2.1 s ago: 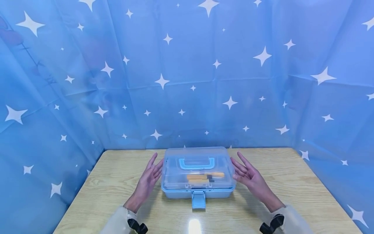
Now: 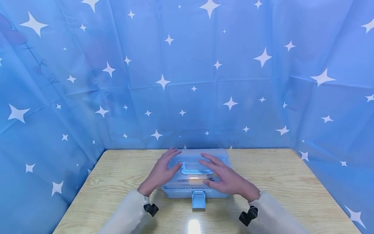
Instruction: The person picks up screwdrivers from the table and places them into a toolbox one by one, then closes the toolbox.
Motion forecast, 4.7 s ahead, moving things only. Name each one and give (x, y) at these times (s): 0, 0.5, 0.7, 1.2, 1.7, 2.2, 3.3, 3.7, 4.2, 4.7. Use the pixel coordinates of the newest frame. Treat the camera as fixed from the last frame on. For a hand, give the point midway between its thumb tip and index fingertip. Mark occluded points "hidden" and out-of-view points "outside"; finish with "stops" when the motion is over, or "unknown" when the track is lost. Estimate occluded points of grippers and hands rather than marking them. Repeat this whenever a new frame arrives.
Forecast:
right hand: (205, 171) (200, 179) (200, 182) (199, 196) (199, 199) (198, 204) (200, 204) (198, 196) (201, 190) (201, 190)

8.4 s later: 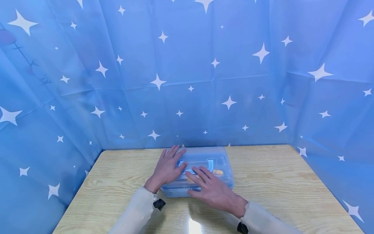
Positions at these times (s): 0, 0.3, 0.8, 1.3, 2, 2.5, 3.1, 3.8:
right hand: (198, 193) (198, 191) (197, 189) (201, 196) (195, 192) (197, 185) unknown

